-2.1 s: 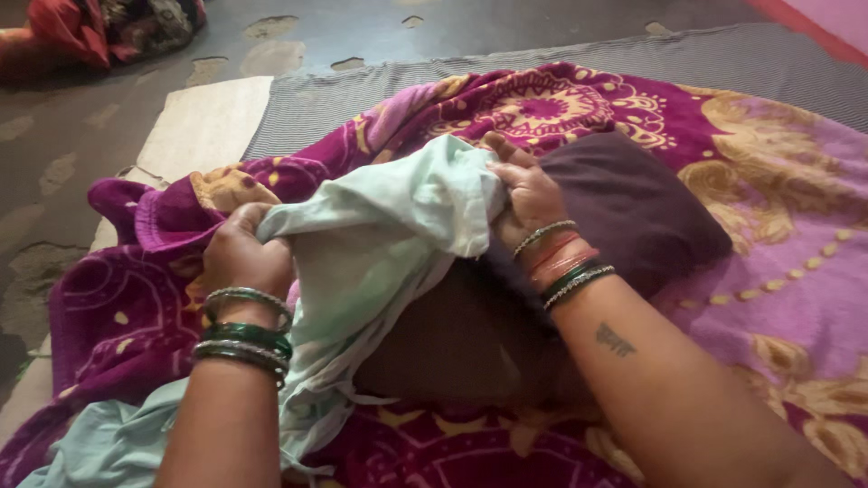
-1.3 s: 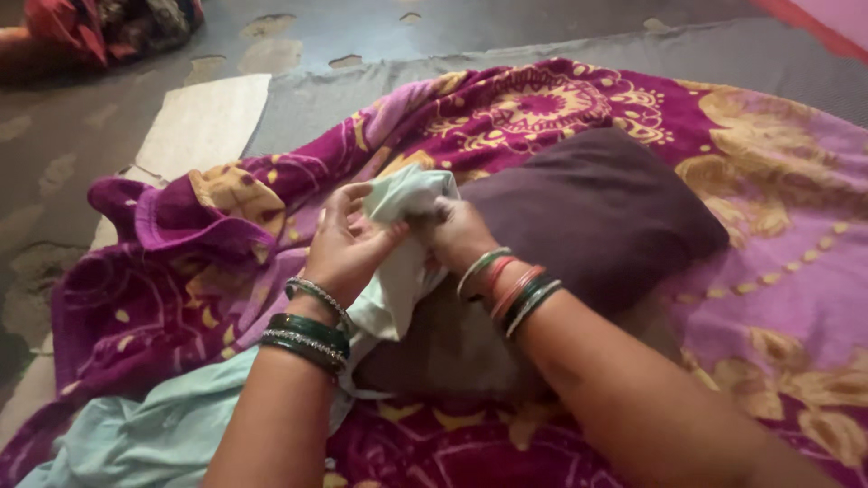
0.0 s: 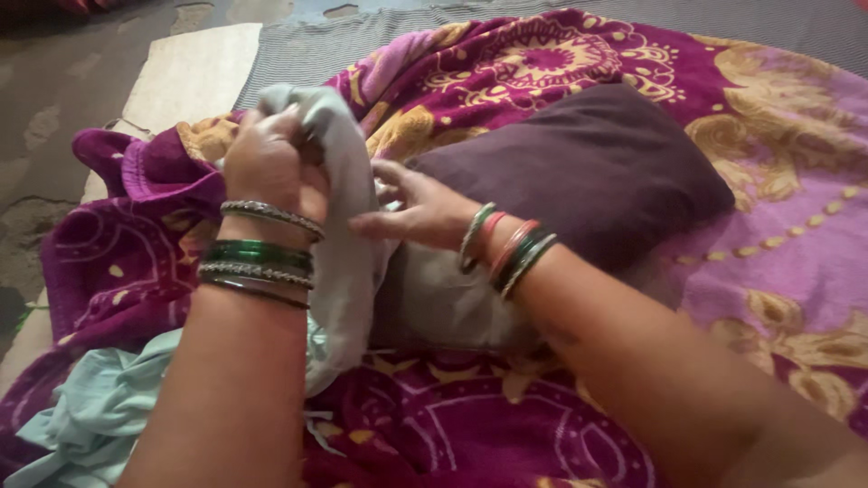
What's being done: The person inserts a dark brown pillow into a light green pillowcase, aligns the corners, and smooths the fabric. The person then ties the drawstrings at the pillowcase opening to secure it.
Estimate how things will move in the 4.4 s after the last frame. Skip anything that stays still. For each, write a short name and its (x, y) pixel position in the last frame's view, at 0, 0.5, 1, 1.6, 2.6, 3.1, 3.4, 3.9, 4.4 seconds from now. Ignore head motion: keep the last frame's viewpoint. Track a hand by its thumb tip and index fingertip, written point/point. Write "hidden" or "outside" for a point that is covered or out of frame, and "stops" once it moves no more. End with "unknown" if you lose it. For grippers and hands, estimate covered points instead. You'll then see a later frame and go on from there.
light green pillowcase: (342, 224) (415, 216) (361, 207) (389, 215) (395, 219) (375, 228) (376, 231) (386, 249) (403, 226)
left hand: (293, 105)/(292, 87) (395, 235)/(367, 191) (304, 138)/(320, 135) (339, 214)/(312, 185) (341, 222)/(324, 186) (277, 182)/(287, 172) (344, 168)/(326, 157) (362, 169)/(344, 173) (337, 205)/(319, 194)
right hand: (365, 227)/(366, 174) (437, 117)/(422, 120) (382, 207)/(376, 198) (440, 148)/(441, 143) (457, 150)/(449, 132) (446, 184)/(446, 158) (389, 258)/(358, 164) (390, 242)/(383, 172) (472, 152)/(460, 140)

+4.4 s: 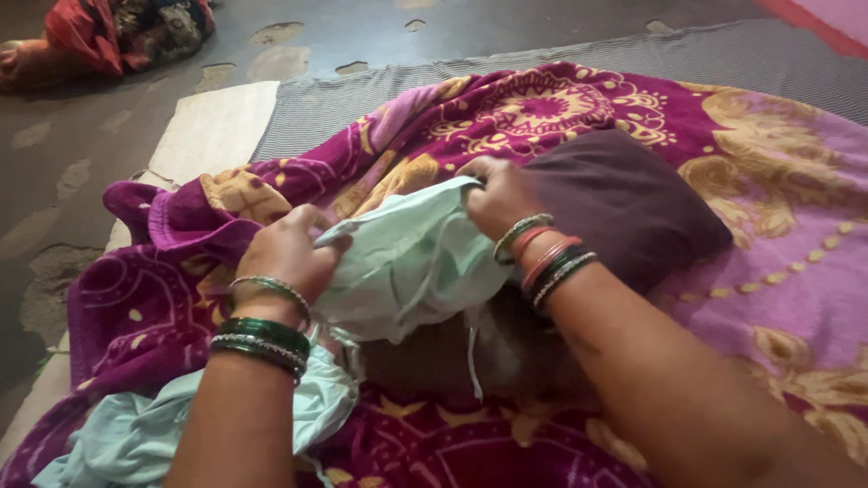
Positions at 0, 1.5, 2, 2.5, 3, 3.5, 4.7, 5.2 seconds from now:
light green pillowcase: (407, 260) (348, 280) (348, 271) (316, 304) (319, 307) (337, 301) (328, 306) (282, 275)
dark purplish-brown pillow: (597, 217) (584, 217) (563, 210) (501, 265) (499, 281) (509, 283) (477, 280) (482, 269)
left hand: (344, 241)/(328, 230) (313, 223)/(327, 228) (305, 216)/(312, 219) (259, 235)/(271, 241) (278, 232)/(287, 236) (314, 238)/(320, 243) (358, 234)/(307, 213) (348, 229)/(296, 214)
right hand: (472, 190)/(461, 178) (495, 262)/(506, 227) (474, 225)/(485, 207) (384, 330)/(392, 292) (403, 279)/(414, 230) (412, 290)/(417, 224) (580, 197)/(639, 199) (614, 184)/(630, 190)

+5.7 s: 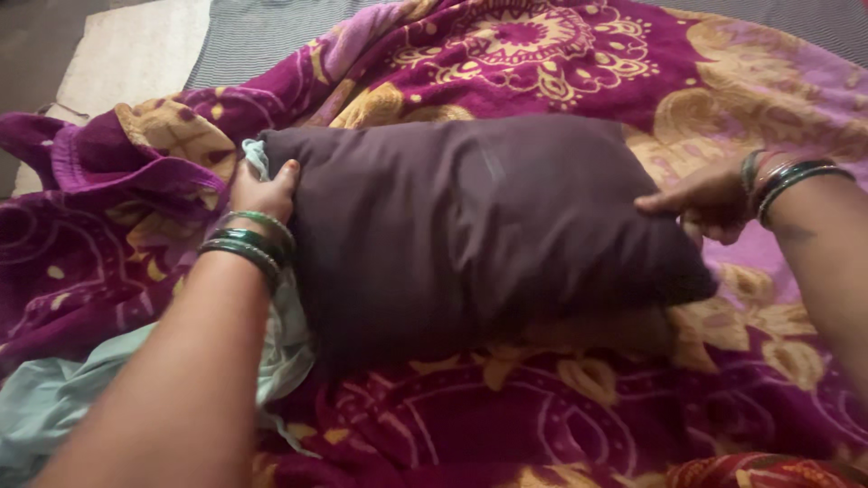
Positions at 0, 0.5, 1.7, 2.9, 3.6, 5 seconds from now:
light green pillowcase: (282, 312) (302, 322) (283, 138) (362, 114) (307, 142) (303, 156)
dark purplish-brown pillow: (481, 230) (466, 238) (473, 245) (458, 301) (430, 291) (408, 309)
left hand: (295, 161)/(266, 152) (287, 167)/(276, 170) (309, 133)/(298, 117) (358, 112)/(362, 90) (227, 175)/(221, 177) (153, 248)/(165, 237)
right hand: (640, 199)/(658, 216) (379, 157)/(366, 128) (322, 114)/(353, 108) (343, 136)/(339, 89) (400, 77)/(393, 64) (443, 127)/(422, 113)

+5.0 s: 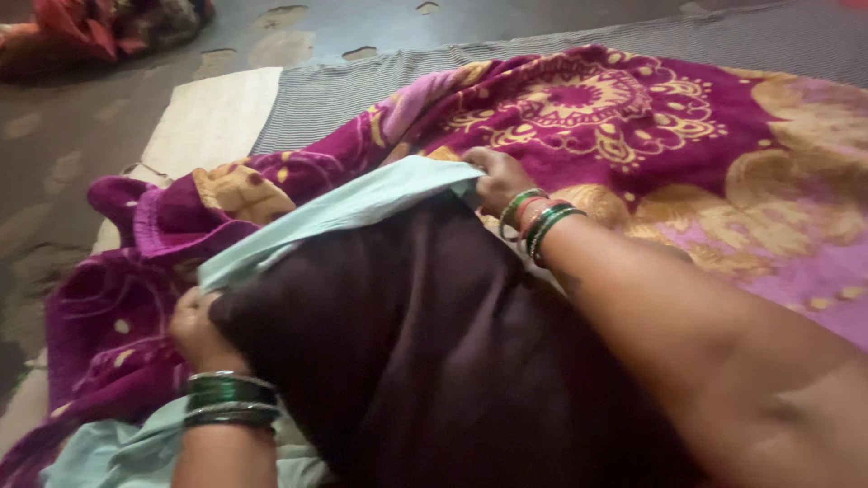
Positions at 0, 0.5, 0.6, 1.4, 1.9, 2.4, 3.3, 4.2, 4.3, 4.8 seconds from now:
light green pillowcase: (346, 206) (321, 226) (330, 227) (354, 242) (346, 246) (354, 240) (331, 244) (344, 253) (348, 253) (357, 242)
dark purplish-brown pillow: (441, 359) (452, 360) (455, 356) (486, 360) (481, 369) (491, 360) (474, 367) (475, 376) (475, 376) (491, 362)
left hand: (206, 290)/(217, 279) (206, 318)/(206, 310) (217, 322)/(208, 314) (296, 365)/(285, 362) (297, 334)/(288, 346) (315, 321)/(295, 333) (290, 285)/(273, 299) (298, 320)/(271, 330) (299, 311)/(272, 313) (349, 315)/(334, 313)
right hand: (481, 179)/(460, 166) (452, 190)/(427, 172) (457, 188)/(437, 175) (475, 192)/(463, 193) (434, 200)/(420, 177) (459, 176)/(449, 178) (401, 215)/(405, 206) (394, 258)/(384, 223) (382, 262)/(370, 240) (448, 179)/(435, 178)

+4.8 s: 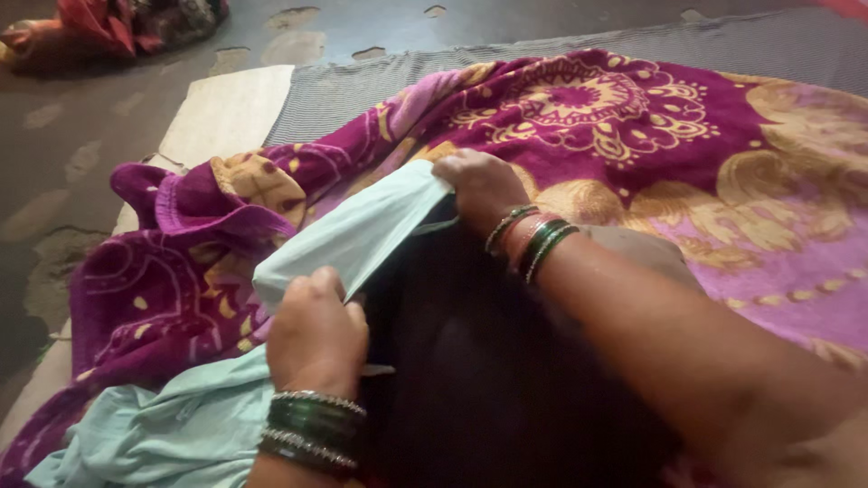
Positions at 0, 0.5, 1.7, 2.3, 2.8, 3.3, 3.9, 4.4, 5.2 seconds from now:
light green pillowcase: (359, 233) (375, 238) (379, 252) (369, 235) (387, 175) (422, 177) (421, 185) (421, 184) (418, 171)
dark purplish-brown pillow: (488, 352) (483, 346) (488, 346) (477, 343) (480, 322) (478, 319) (474, 327) (472, 323) (476, 309)
left hand: (350, 303)/(336, 302) (331, 321)/(312, 317) (361, 355)/(340, 364) (332, 324)/(305, 335) (329, 243)/(290, 245) (343, 227)/(331, 225) (338, 241)/(341, 233) (325, 242)/(335, 237) (327, 247)/(335, 237)
right hand: (450, 173)/(437, 173) (486, 195)/(484, 198) (501, 222)/(489, 214) (490, 217)/(481, 207) (528, 168)/(520, 162) (560, 200)/(546, 190) (552, 210)/(541, 210) (555, 205)/(549, 214) (561, 192)/(554, 206)

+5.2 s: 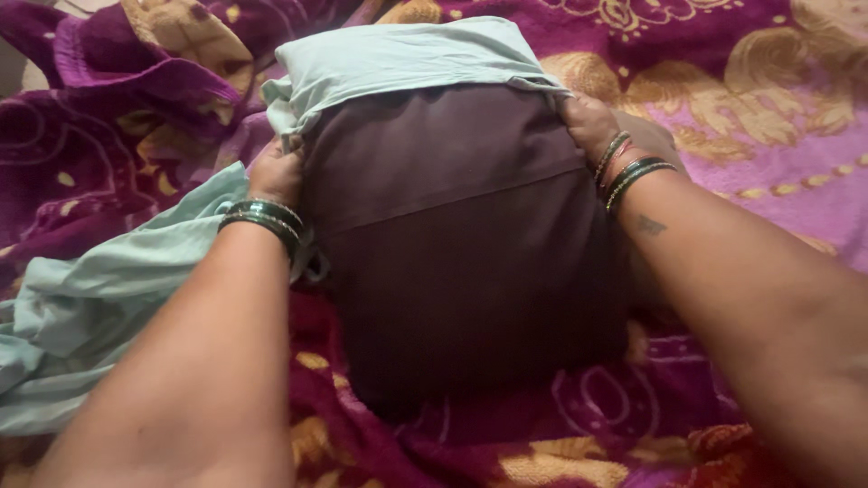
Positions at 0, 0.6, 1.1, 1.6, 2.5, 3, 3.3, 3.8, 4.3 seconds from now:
light green pillowcase: (404, 60) (399, 71) (393, 76) (404, 77) (406, 42) (387, 49) (387, 61) (384, 48) (400, 104)
dark purplish-brown pillow: (461, 217) (465, 229) (468, 235) (476, 238) (465, 211) (471, 214) (470, 217) (474, 222) (475, 234)
left hand: (304, 146)/(311, 134) (305, 188)/(301, 178) (300, 189)/(316, 160) (329, 180)/(324, 174) (313, 134)/(303, 136) (327, 154)/(313, 159) (321, 183)/(308, 185) (323, 136)/(318, 131) (339, 232)/(339, 219)
right hand: (558, 92)/(548, 110) (558, 97)/(541, 106) (554, 105)/(541, 112) (554, 108)/(538, 108) (553, 81)/(554, 74) (564, 91)/(547, 80) (555, 104)/(549, 97) (480, 70)/(492, 66) (528, 126)/(523, 129)

